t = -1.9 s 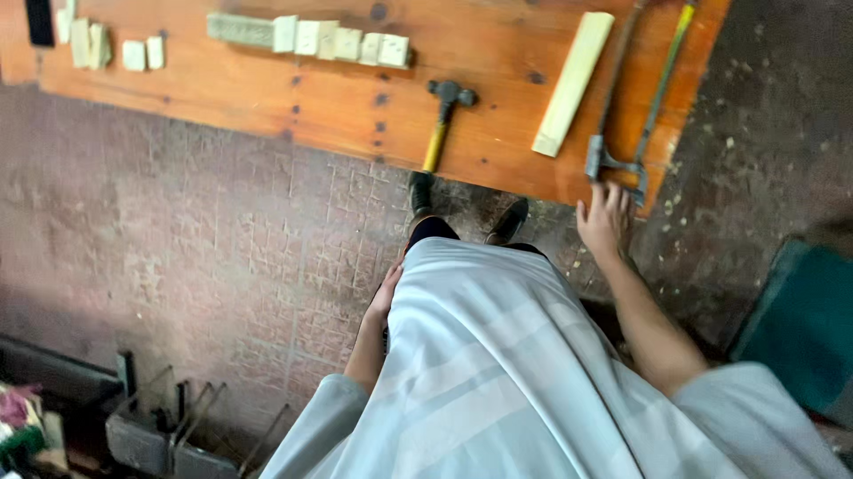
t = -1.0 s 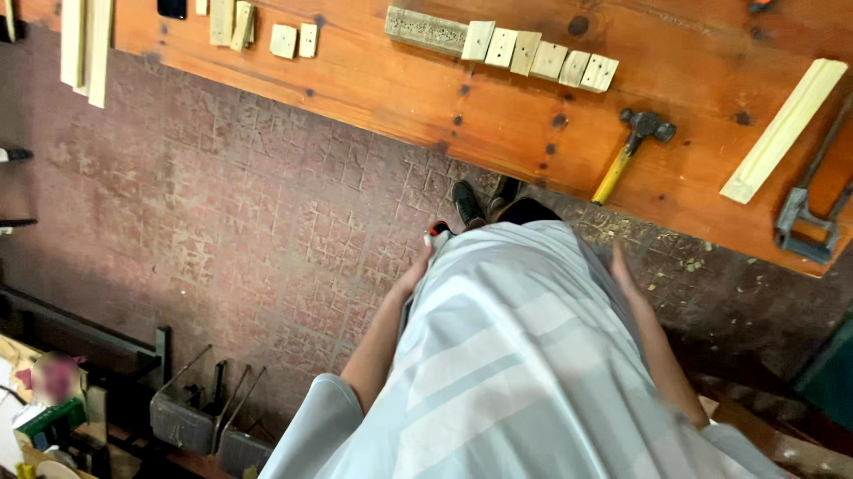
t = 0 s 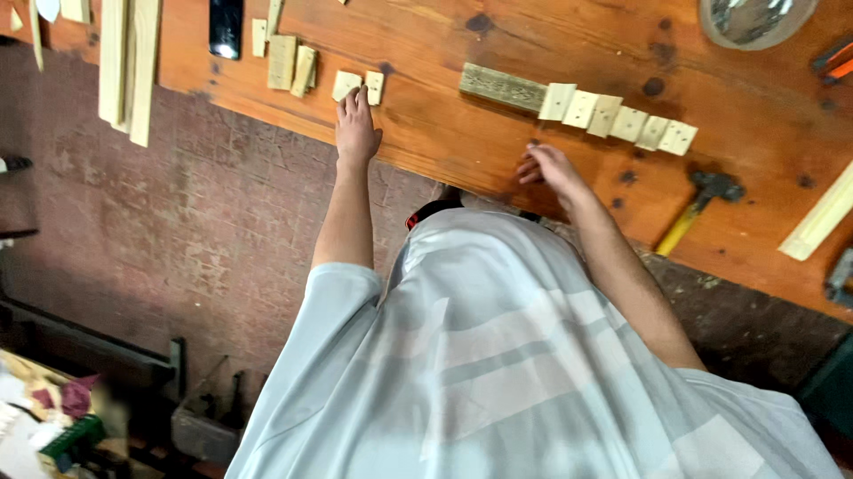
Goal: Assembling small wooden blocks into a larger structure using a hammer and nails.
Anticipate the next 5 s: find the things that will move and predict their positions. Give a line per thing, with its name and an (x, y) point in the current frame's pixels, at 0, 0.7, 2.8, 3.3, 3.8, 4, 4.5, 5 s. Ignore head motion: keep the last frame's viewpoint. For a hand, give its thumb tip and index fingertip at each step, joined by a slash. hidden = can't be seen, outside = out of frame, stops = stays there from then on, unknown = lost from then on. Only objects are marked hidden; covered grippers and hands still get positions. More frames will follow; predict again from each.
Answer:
narrow pale wooden block with holes: (375, 88) (393, 93) (532, 94) stops
left hand: (381, 133)/(367, 95) (389, 118)/(385, 79) (518, 136)/(512, 73) unknown
right hand: (528, 146)/(523, 156) (495, 165)/(498, 171) unknown

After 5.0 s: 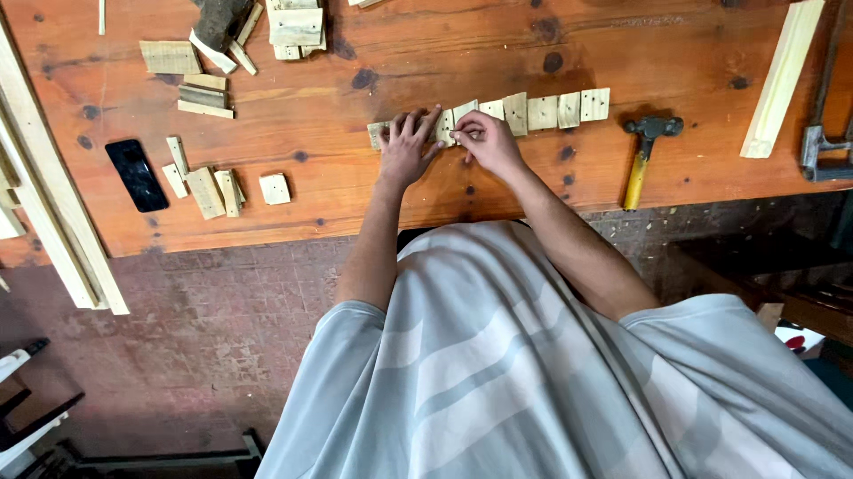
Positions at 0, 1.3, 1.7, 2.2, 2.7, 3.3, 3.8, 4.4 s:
yellow-handled hammer: (644, 156) (644, 156) (644, 156) (644, 156) (644, 156) (662, 147) (550, 154) (471, 142)
left hand: (443, 143)/(439, 110) (444, 141)/(440, 108) (444, 140)/(438, 107) (444, 140)/(439, 106) (442, 143)/(426, 100) (418, 145)/(402, 110) (409, 138)/(392, 107) (411, 138)/(393, 110)
right hand: (459, 137)/(457, 128) (446, 129)/(447, 131) (448, 128)/(445, 128) (451, 126)/(450, 128) (569, 146)/(586, 142) (647, 172)/(648, 177) (539, 165)/(552, 179) (472, 156)/(494, 152)

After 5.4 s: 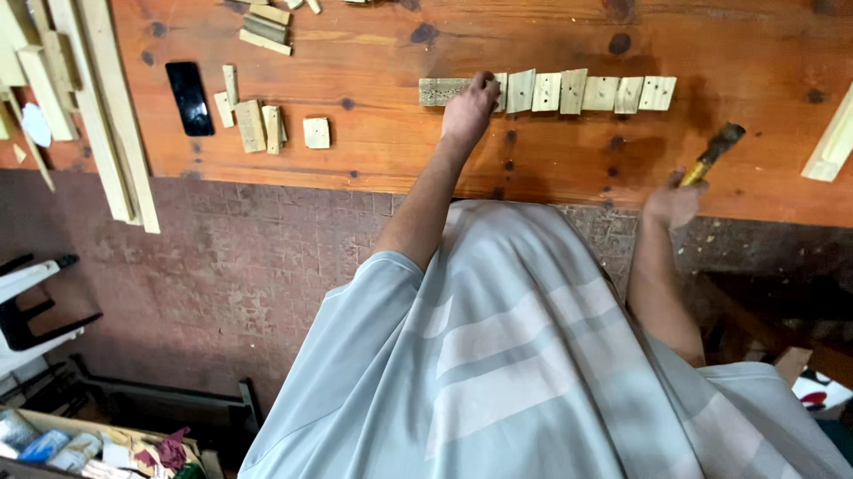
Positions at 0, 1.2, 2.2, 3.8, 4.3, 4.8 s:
yellow-handled hammer: (706, 157) (686, 160) (679, 167) stops
square pale wooden block: (316, 133) (316, 132) (469, 95) stops
left hand: (490, 102)/(493, 93) (335, 141)/(305, 138) (472, 114)/(448, 76) (454, 98)/(444, 74) (449, 98)/(437, 75) (450, 103)/(436, 81)
right hand: (681, 165)/(687, 178) (667, 169)/(689, 171) (612, 208)/(618, 208) unknown

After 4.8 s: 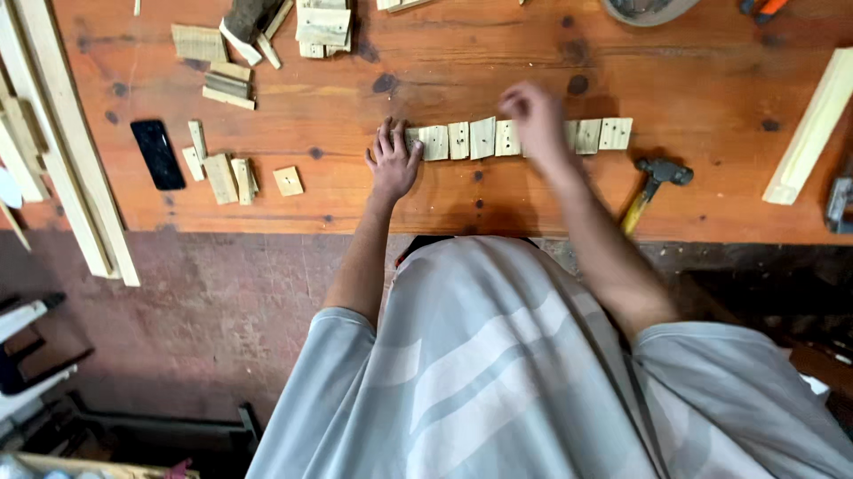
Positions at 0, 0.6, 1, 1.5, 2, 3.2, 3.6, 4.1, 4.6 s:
yellow-handled hammer: (648, 193) (648, 193) (648, 193) (648, 193) (648, 193) (608, 182) (469, 164) (478, 155) (496, 156)
left hand: (420, 144)/(405, 122) (430, 147)/(407, 122) (429, 148)/(408, 124) (428, 145)/(407, 122) (431, 144)/(410, 119) (403, 136)/(383, 112) (410, 136)/(390, 114) (411, 137)/(392, 114) (408, 136)/(396, 109)
right hand: (522, 98)/(516, 91) (439, 145)/(434, 139) (435, 143)/(432, 141) (448, 135)/(445, 133) (463, 144)/(463, 145) (582, 180)/(583, 198) (459, 179)/(478, 181) (470, 163)/(483, 176) (490, 170)/(497, 188)

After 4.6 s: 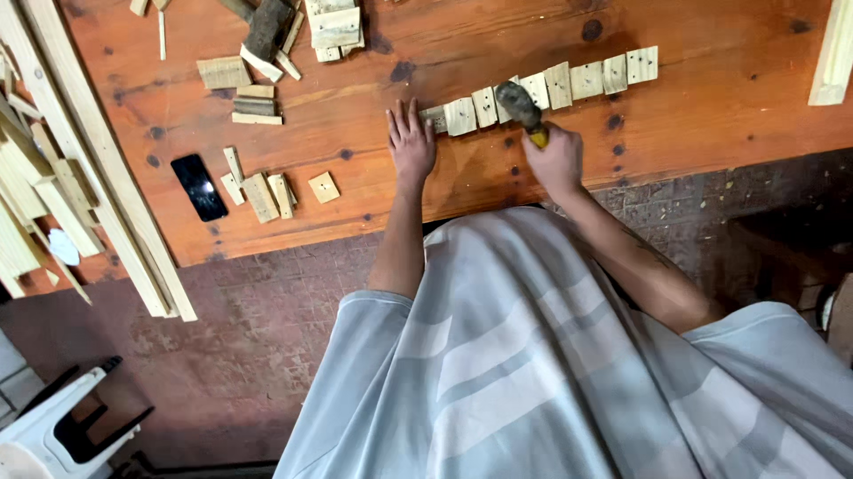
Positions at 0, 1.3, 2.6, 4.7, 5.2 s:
yellow-handled hammer: (528, 117) (710, 113) (695, 111) stops
square tan wooden block: (324, 188) (324, 188) (400, 143) (418, 120) (418, 120)
left hand: (432, 123)/(416, 100) (394, 148)/(374, 130) (413, 156)/(383, 136) (453, 175)/(452, 172) (437, 187)/(434, 186)
right hand: (523, 133)/(534, 149) (690, 132)/(709, 137) (611, 153)/(614, 147) unknown

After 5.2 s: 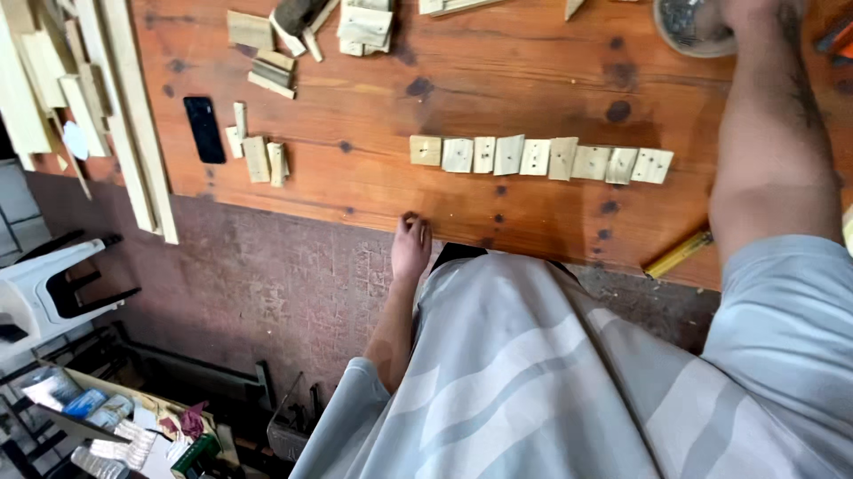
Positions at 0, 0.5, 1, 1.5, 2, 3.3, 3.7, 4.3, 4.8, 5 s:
left hand: (423, 226)/(421, 222) (417, 184)/(407, 161) (427, 167)/(416, 139) (427, 171)/(419, 142) (426, 168)/(417, 142) (421, 177)/(416, 151) (428, 172)/(421, 146) (430, 180)/(413, 138) (425, 190)/(406, 154) (412, 185)/(396, 158)

